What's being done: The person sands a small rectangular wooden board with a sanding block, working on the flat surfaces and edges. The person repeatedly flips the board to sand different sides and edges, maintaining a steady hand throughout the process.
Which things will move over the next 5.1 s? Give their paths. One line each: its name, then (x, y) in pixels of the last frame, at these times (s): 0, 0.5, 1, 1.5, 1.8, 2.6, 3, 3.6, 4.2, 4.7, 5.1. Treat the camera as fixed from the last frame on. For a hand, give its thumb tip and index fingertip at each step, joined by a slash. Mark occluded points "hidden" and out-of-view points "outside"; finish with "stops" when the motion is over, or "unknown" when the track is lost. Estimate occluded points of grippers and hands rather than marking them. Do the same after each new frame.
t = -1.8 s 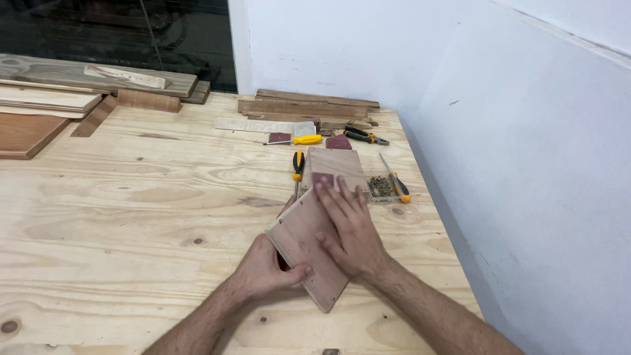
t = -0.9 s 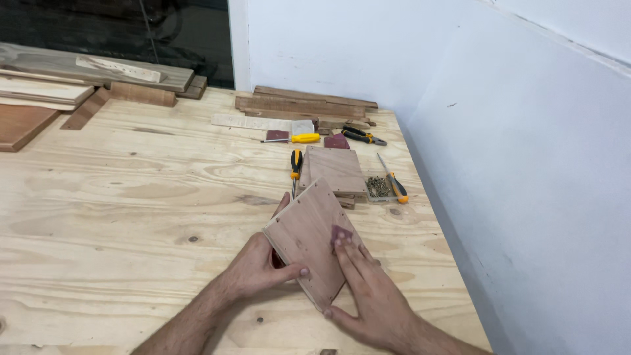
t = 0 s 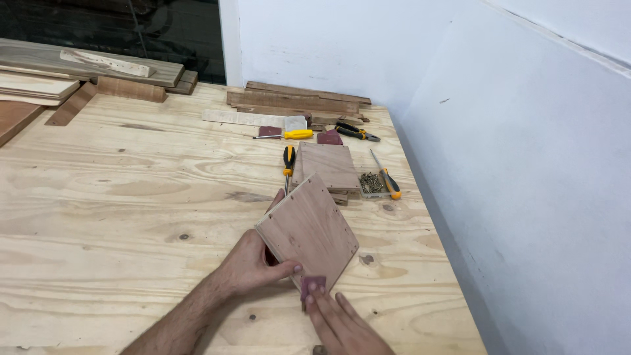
small plywood board with holes: (309, 236) (303, 239) (307, 238) (308, 239) (314, 250) (300, 215) stops
small maroon sanding block: (314, 288) (324, 206) (262, 224) (267, 215) (282, 205) (319, 178) (325, 169) (291, 190) (275, 206) (290, 189) (263, 227)
left hand: (299, 265)/(280, 191) (295, 269)/(277, 189) (289, 270)/(291, 246) (299, 268)/(294, 252) (302, 254)/(299, 244) (289, 234)/(275, 239) (288, 235)/(278, 237) (289, 236)/(278, 238) (283, 238)/(277, 241) (288, 237)/(274, 242) (278, 240)/(281, 229)
right hand: (311, 340)/(309, 302) (317, 260)/(331, 200) (267, 323)/(264, 230) (267, 285)/(260, 225) (325, 207)/(304, 191) (334, 200)/(312, 183) (341, 189)/(319, 168) (309, 209)/(284, 194) (281, 232)/(269, 218) (303, 205)/(284, 195) (276, 251)/(257, 238)

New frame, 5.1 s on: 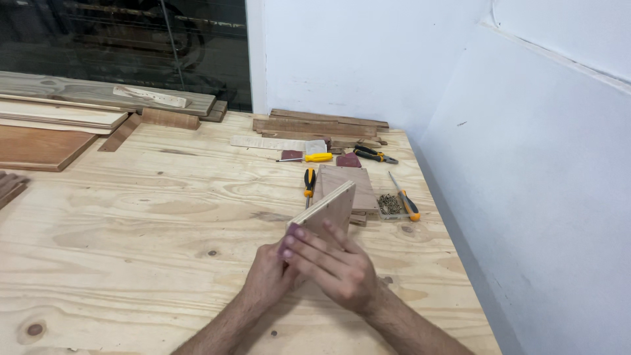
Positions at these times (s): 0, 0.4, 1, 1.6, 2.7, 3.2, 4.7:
small plywood board with holes: (321, 229) (332, 253) (325, 251) (321, 254) (312, 232) (315, 232) (338, 249)
small maroon sanding block: (290, 241) (407, 214) (356, 256) (353, 260) (333, 253) (336, 242) (307, 240)
left hand: (301, 255)/(304, 245) (308, 253)/(334, 249) (302, 249)/(322, 228) (274, 220)/(298, 224) (276, 233)/(275, 215) (278, 233)/(279, 212) (325, 274)/(325, 242)
right hand: (302, 263)/(284, 251) (414, 221)/(405, 207) (364, 258)/(359, 249) (353, 268)/(354, 253) (329, 302)/(324, 255) (324, 324)/(323, 247) (312, 325)/(311, 253)

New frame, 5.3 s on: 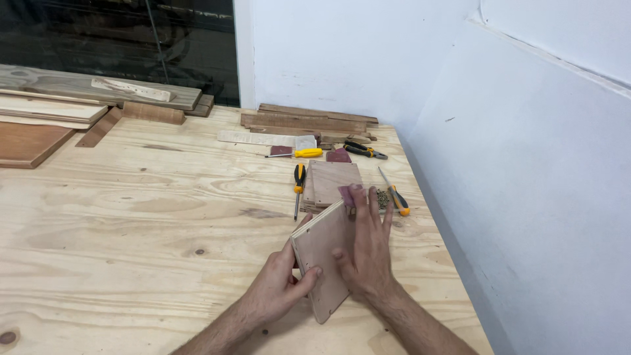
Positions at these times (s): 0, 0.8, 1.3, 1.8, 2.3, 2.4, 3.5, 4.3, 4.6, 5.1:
small plywood board with holes: (327, 258) (324, 259) (332, 249) (319, 249) (320, 247) (321, 247) (317, 243) (320, 245) (330, 247) (321, 239)
small maroon sanding block: (350, 196) (342, 202) (303, 234) (326, 218) (324, 251) (324, 264) (299, 311) (311, 253) (365, 237) hidden
left hand: (318, 270)/(308, 214) (315, 265)/(310, 246) (313, 267)/(311, 213) (297, 248)/(298, 226) (297, 244)/(299, 224) (298, 245)/(299, 224) (290, 242)/(291, 233) (297, 241)/(297, 223) (305, 249)/(308, 234) (288, 233)/(291, 216)
right hand: (336, 249)/(359, 190) (332, 256)/(343, 198) (307, 315)/(303, 239) (322, 265)/(326, 216) (315, 319)/(320, 251) (326, 318)/(322, 262) (306, 342)/(304, 307) (313, 322)/(312, 256) (359, 248)/(368, 229) (360, 257)/(364, 244)

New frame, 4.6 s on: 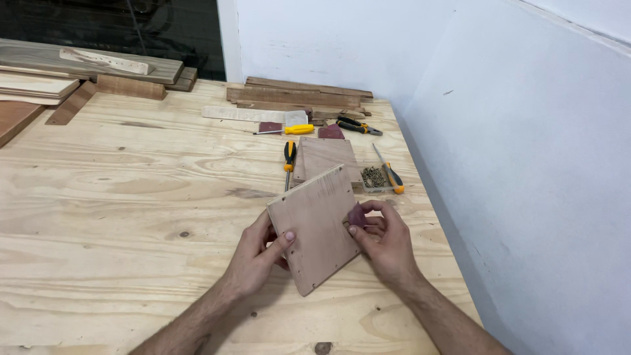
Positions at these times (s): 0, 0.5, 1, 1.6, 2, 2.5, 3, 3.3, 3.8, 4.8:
small plywood board with holes: (319, 229) (310, 221) (300, 235) (299, 233) (297, 227) (297, 230) (296, 229) (296, 228) (302, 229) (324, 244)
small maroon sanding block: (356, 218) hidden hidden (293, 274) (287, 269) (332, 226) (298, 266) (323, 229) (285, 258) (293, 230)
left hand: (293, 232)/(297, 216) (275, 215)/(279, 198) (265, 219)/(273, 214) (271, 216)/(270, 198) (271, 216)/(275, 209) (273, 217)/(276, 215) (270, 218)/(275, 213) (272, 216)/(275, 213) (280, 221)/(281, 216) (305, 271)/(316, 235)
right hand: (350, 229)/(359, 210) (351, 239)/(354, 226) (330, 265)/(328, 259) (296, 331)/(287, 285) outside/(280, 280) (307, 285)/(324, 225) (297, 335)/(289, 278) (300, 303)/(310, 234) (297, 334)/(281, 262) (290, 324)/(289, 242)

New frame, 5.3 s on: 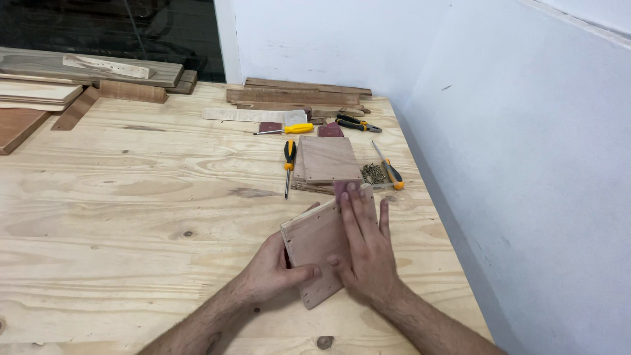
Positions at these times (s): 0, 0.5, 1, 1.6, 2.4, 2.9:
small plywood board with holes: (329, 245) (324, 225) (332, 227) stops
small maroon sanding block: (347, 191) (309, 233) (350, 200) (308, 246) (322, 230) (351, 201)
left hand: (320, 271)/(321, 228) (309, 254)/(312, 211) (306, 258)/(320, 218) (303, 263)/(319, 224) (304, 260)/(313, 230) (308, 257)/(321, 218)
right hand: (328, 255)/(345, 194) (307, 322)/(310, 255) (340, 264)/(359, 197) (311, 317)/(314, 262) (320, 292)/(325, 243) (341, 240)/(362, 199)

